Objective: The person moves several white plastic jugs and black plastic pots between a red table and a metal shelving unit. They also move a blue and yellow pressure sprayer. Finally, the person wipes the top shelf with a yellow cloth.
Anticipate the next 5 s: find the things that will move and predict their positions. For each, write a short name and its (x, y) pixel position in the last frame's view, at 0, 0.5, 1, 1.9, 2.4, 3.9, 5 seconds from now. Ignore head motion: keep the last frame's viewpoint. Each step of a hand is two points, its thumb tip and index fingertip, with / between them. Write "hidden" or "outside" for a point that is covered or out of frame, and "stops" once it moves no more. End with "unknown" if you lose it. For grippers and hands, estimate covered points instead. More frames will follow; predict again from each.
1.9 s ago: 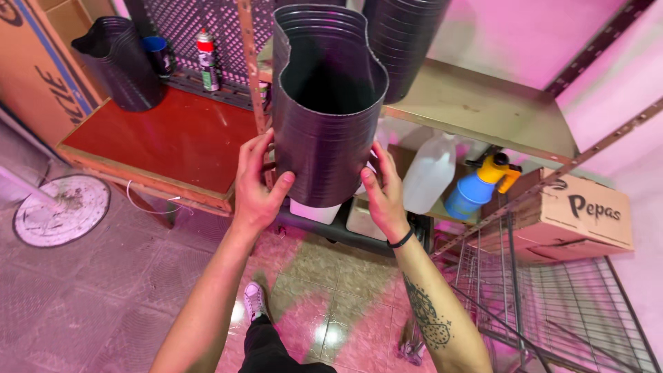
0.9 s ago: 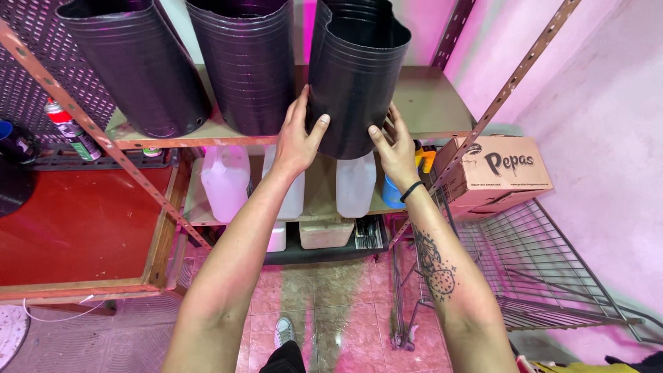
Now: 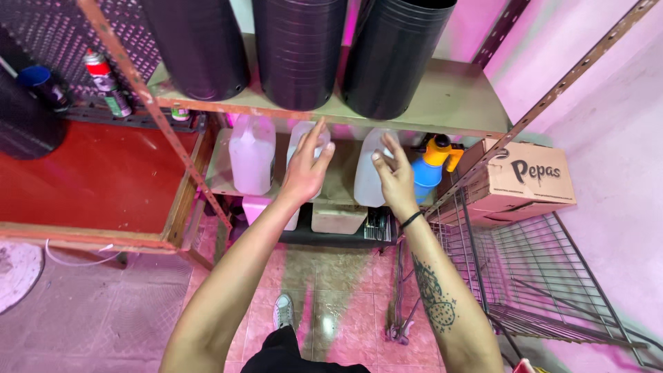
black plastic pot with crumpled rim: (23, 122) (23, 122) (23, 122) (23, 122) (17, 116) (309, 116) (472, 90)
left hand: (330, 147)/(324, 119) (147, 254)/(135, 234) (31, 235)/(27, 227) outside outside (284, 197)/(241, 144) (463, 103)/(452, 64)
right hand: (374, 154)/(387, 133) (249, 231)/(248, 210) (138, 205)/(137, 192) (37, 100)/(55, 106) (25, 103)/(43, 108) (350, 184)/(369, 137) (510, 122)/(530, 97)

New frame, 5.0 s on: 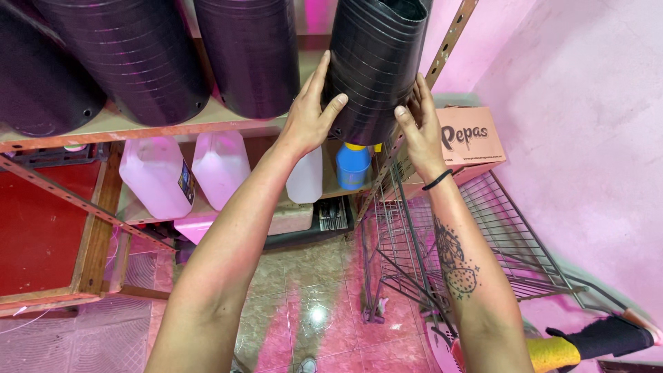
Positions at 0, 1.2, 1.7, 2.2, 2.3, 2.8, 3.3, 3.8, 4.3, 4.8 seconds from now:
left hand: (346, 94)/(325, 51) (247, 215)/(238, 183) outside outside outside outside outside outside outside outside
right hand: (399, 107)/(420, 73) (364, 210)/(369, 185) (342, 363)/(343, 325) outside outside outside outside outside outside outside

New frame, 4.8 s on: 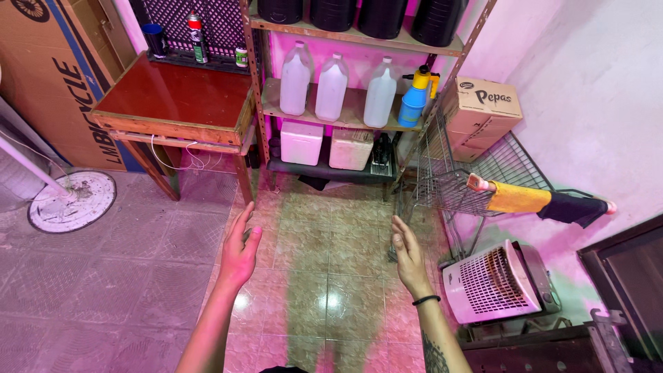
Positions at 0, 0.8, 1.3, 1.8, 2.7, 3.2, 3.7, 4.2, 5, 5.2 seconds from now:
black plastic pot with pinched rim: (280, 11) (280, 11) (280, 11) (280, 11) outside (251, 45) (221, 97) (184, 84) (136, 52) (134, 51)
left hand: (257, 228)/(253, 203) (266, 90)/(260, 75) (280, 16)/(273, 7) outside outside (243, 54)/(237, 45) (208, 99)/(206, 96) (170, 88)/(167, 85) (118, 56)/(119, 61) (112, 52)/(114, 56)
right hand: (396, 236)/(394, 216) (351, 101)/(349, 90) (335, 37)/(331, 28) outside outside (286, 51)/(282, 51) (244, 88)/(240, 91) (209, 80)/(203, 81) (156, 48)/(157, 53) (151, 46)/(155, 53)

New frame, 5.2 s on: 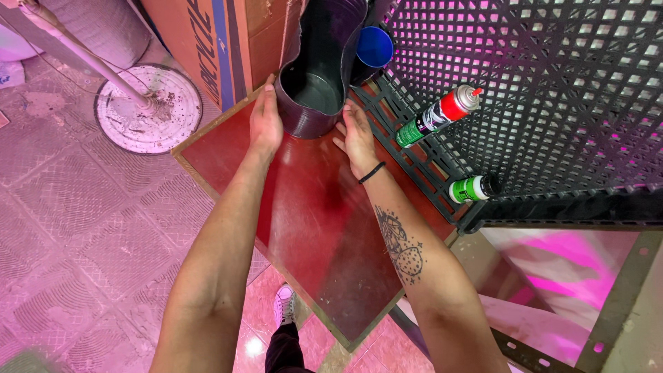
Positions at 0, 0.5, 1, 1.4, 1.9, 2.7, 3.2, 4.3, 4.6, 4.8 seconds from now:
black plastic pot with oval rim: outside outside outside outside outside outside outside (374, 217) (373, 158) (371, 136)
left hand: (267, 86)/(272, 76) (252, 189)/(257, 168) outside outside outside outside outside (330, 245)/(329, 217) (330, 170)/(330, 153) (323, 139)/(329, 129)
right hand: (346, 103)/(346, 99) (367, 186)/(363, 167) outside outside outside outside outside (414, 253)/(404, 237) (412, 200)/(405, 185) (410, 180)/(405, 168)

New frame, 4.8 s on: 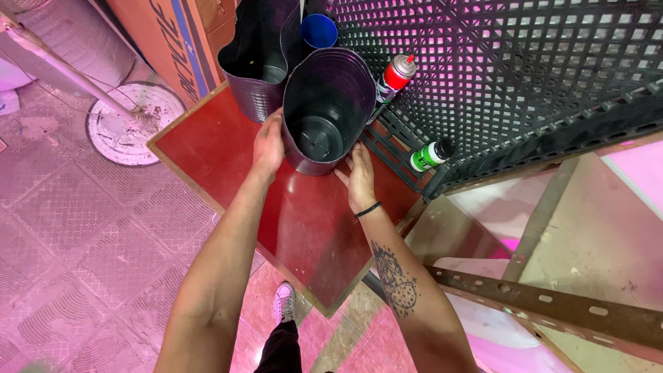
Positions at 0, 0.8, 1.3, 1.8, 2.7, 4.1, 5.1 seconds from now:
black plastic pot with dented rim: outside outside outside outside outside outside (284, 261)
left hand: (278, 116)/(284, 108) (260, 185)/(268, 167) outside outside outside outside (235, 338)/(236, 295)
right hand: (358, 143)/(358, 137) (358, 200)/(355, 181) outside outside outside outside (325, 312)/(316, 285)

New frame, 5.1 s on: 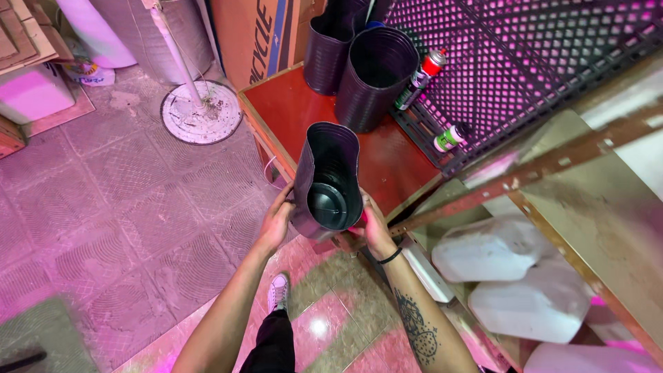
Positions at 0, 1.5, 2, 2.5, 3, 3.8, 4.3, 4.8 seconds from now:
black plastic pot with dented rim: (327, 181) (285, 73) (285, 73) (285, 73) hidden hidden hidden hidden
left hand: (292, 204)/(296, 178) (239, 96)/(241, 88) (257, 216)/(268, 197) outside outside outside outside outside
right hand: (363, 194)/(356, 185) (320, 105)/(318, 104) (385, 247)/(378, 227) outside outside outside outside outside

